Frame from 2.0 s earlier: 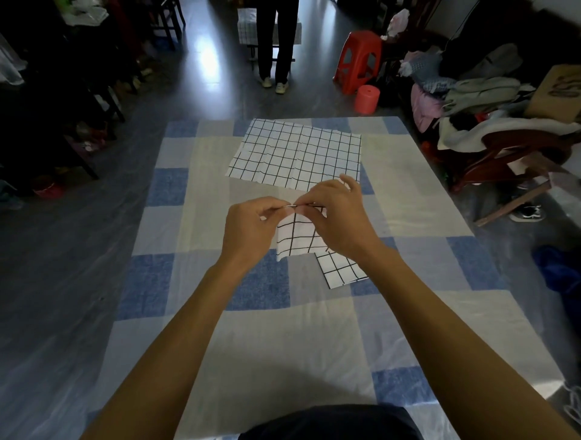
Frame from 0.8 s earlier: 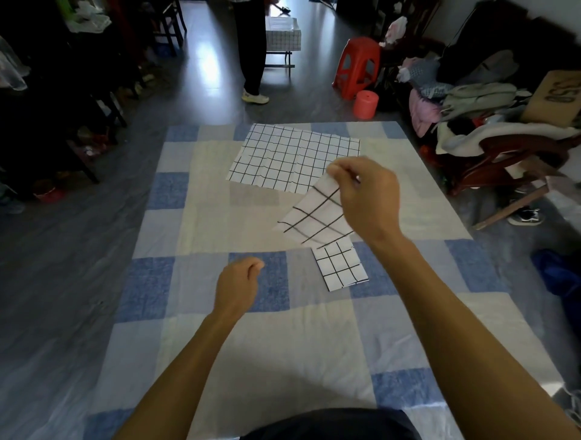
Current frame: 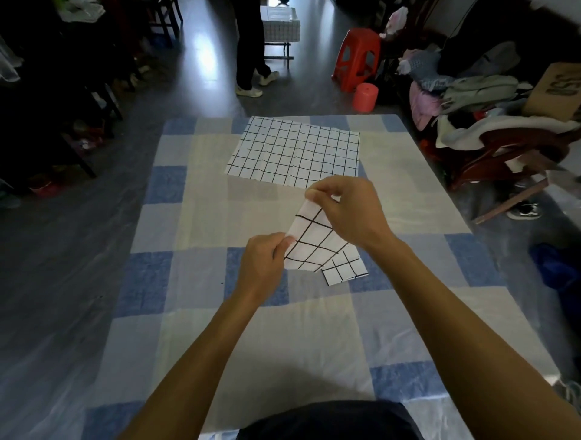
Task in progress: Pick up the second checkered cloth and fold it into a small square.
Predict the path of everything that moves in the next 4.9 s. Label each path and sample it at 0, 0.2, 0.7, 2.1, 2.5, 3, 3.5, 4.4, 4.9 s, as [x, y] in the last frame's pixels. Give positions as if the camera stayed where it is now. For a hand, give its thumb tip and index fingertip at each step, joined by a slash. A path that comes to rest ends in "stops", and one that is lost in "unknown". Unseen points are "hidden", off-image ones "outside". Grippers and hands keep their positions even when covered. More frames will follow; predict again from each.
white checkered cloth: [314, 236] [307, 234] [304, 236] [248, 193] [256, 249] [257, 254] stops
left hand: [291, 236]/[281, 257] [280, 249]/[274, 267] [291, 227]/[288, 214] [226, 191]/[223, 190] [228, 284]/[227, 286] [243, 277]/[245, 264] [315, 250]/[315, 251] [337, 275]/[333, 277] [337, 275]/[334, 277]
right hand: [307, 190]/[304, 192] [302, 186]/[299, 188] [298, 211]/[296, 212] [269, 184]/[268, 185] [277, 275]/[274, 273] [276, 274]/[278, 272] [352, 256]/[361, 257] [364, 274]/[362, 271] [364, 276]/[358, 266]

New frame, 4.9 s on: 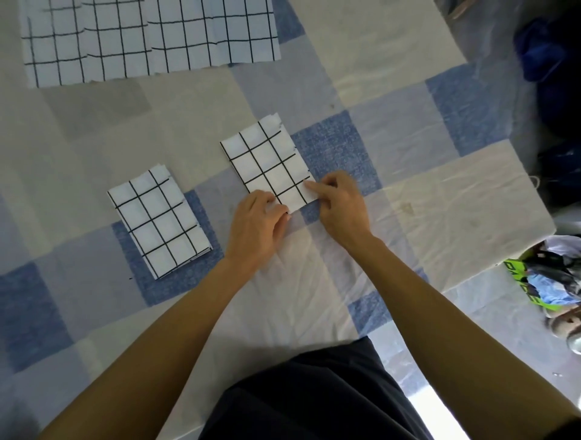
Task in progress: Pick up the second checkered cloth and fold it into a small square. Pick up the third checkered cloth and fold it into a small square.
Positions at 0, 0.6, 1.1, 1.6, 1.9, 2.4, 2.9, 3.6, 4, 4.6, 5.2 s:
white checkered cloth: [150, 32] [150, 32] [150, 32] [150, 32] [150, 32] outside outside [122, 137] [158, 246] outside outside
left hand: [282, 210]/[280, 213] [251, 177]/[232, 143] [251, 177]/[234, 142] [214, 141]/[192, 103] [205, 85]/[197, 61] [223, 63]/[222, 53] [179, 44]/[173, 16] outside outside outside unknown
right hand: [321, 195]/[310, 183] [325, 198]/[310, 189] [253, 183]/[249, 162] [263, 200]/[269, 171] [239, 126]/[246, 104] [231, 56]/[237, 34] [227, 36]/[212, 13] [206, 137]/[218, 124] [272, 190]/[282, 168] [577, 401]/[532, 358] unknown

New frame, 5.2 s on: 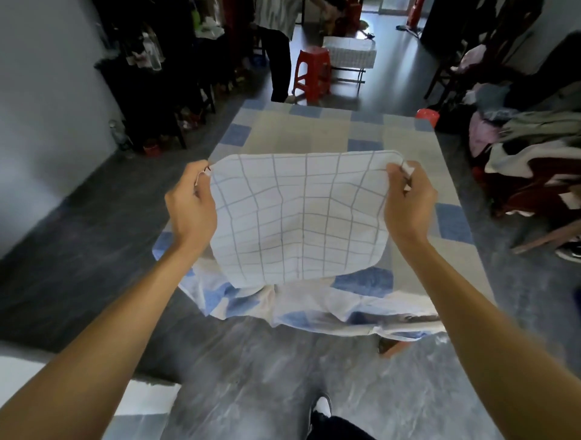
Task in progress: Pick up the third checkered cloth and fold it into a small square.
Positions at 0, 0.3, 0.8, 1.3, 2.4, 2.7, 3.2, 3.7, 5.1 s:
white checkered cloth: [302, 218] [309, 238] [322, 232] [325, 228] [321, 245] stops
left hand: [203, 175]/[212, 171] [234, 161]/[238, 157] [271, 161]/[271, 161] [276, 181]/[277, 178] [267, 240]/[272, 242] [305, 212]/[303, 205] [327, 228]/[316, 214] [321, 229]/[314, 213] [310, 228]/[304, 210]
right hand: [393, 167]/[388, 176] [388, 162]/[388, 181] [371, 168]/[370, 168] [373, 193]/[372, 187] [390, 244]/[381, 235] [357, 204]/[355, 200] [346, 228]/[353, 215] [323, 217]/[324, 207] [308, 220]/[312, 211]

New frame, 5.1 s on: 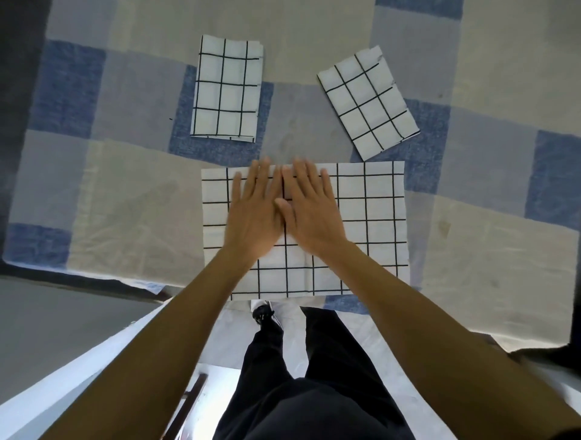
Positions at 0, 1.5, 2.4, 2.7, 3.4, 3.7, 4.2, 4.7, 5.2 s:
white checkered cloth: [305, 230] [317, 229] [290, 177] [259, 179] [194, 179] [228, 171] [233, 180] [243, 186] [250, 171]
left hand: [285, 201]/[274, 165] [317, 160]/[315, 166] [241, 46]/[260, 20] [215, 66]/[227, 63] outside/[184, 2] [189, 24]/[217, 41] [235, 57]/[253, 51] [253, 112]/[262, 114] [203, 111]/[223, 117]
right hand: [280, 197]/[289, 165] [345, 212]/[352, 182] [360, 127]/[350, 131] [339, 132]/[331, 146] [298, 140]/[314, 194] [319, 163]/[324, 157] [304, 134]/[312, 147] [273, 152]/[291, 118] [324, 174]/[335, 191]

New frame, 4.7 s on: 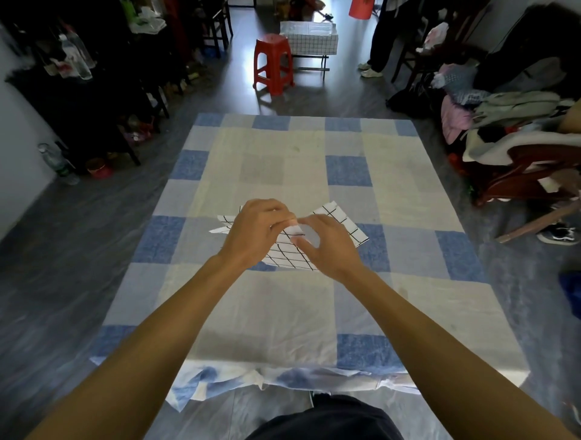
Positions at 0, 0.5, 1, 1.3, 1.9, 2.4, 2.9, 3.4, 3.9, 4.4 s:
white checkered cloth: [287, 247] [285, 247] [294, 255] [300, 242] [292, 244] [275, 250] [258, 250] [261, 240] [273, 231] [278, 246]
left hand: [294, 216]/[293, 220] [274, 220]/[278, 223] [293, 220]/[296, 221] [281, 231]/[275, 228] [261, 228]/[262, 222] [259, 222]/[257, 216] [262, 218]/[258, 211] [256, 212]/[261, 213] [255, 231]/[257, 224] [264, 233]/[259, 220]
right hand: [295, 237]/[300, 225] [318, 251]/[325, 261] [298, 235]/[298, 232] [313, 229]/[310, 237] [330, 217]/[326, 216] [314, 222]/[315, 203] [266, 215]/[265, 216] [261, 202]/[259, 202] [274, 189]/[269, 193] [269, 203]/[268, 207]

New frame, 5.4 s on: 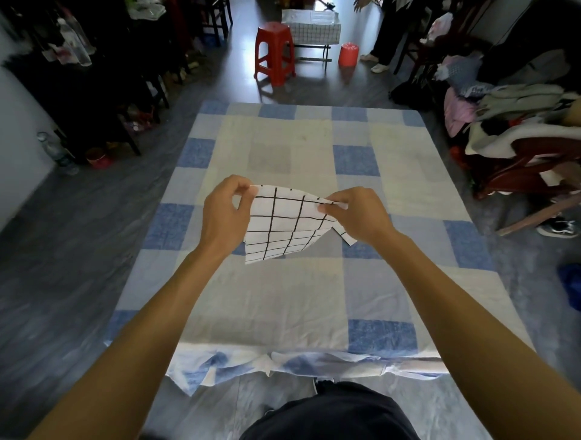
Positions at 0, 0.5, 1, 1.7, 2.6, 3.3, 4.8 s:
white checkered cloth: [285, 221] [292, 241] [292, 245] [285, 234] [304, 219] [295, 215] [300, 218]
left hand: [255, 188]/[254, 188] [305, 209]/[302, 203] [295, 203]/[292, 197] [278, 182]/[280, 187] [271, 207]/[239, 182] [275, 200]/[277, 197] [288, 206]/[281, 186]
right hand: [319, 204]/[320, 206] [304, 206]/[305, 210] [305, 204]/[307, 215] [317, 221]/[321, 233] [332, 191]/[325, 195] [317, 189]/[335, 155] [305, 181]/[299, 183]

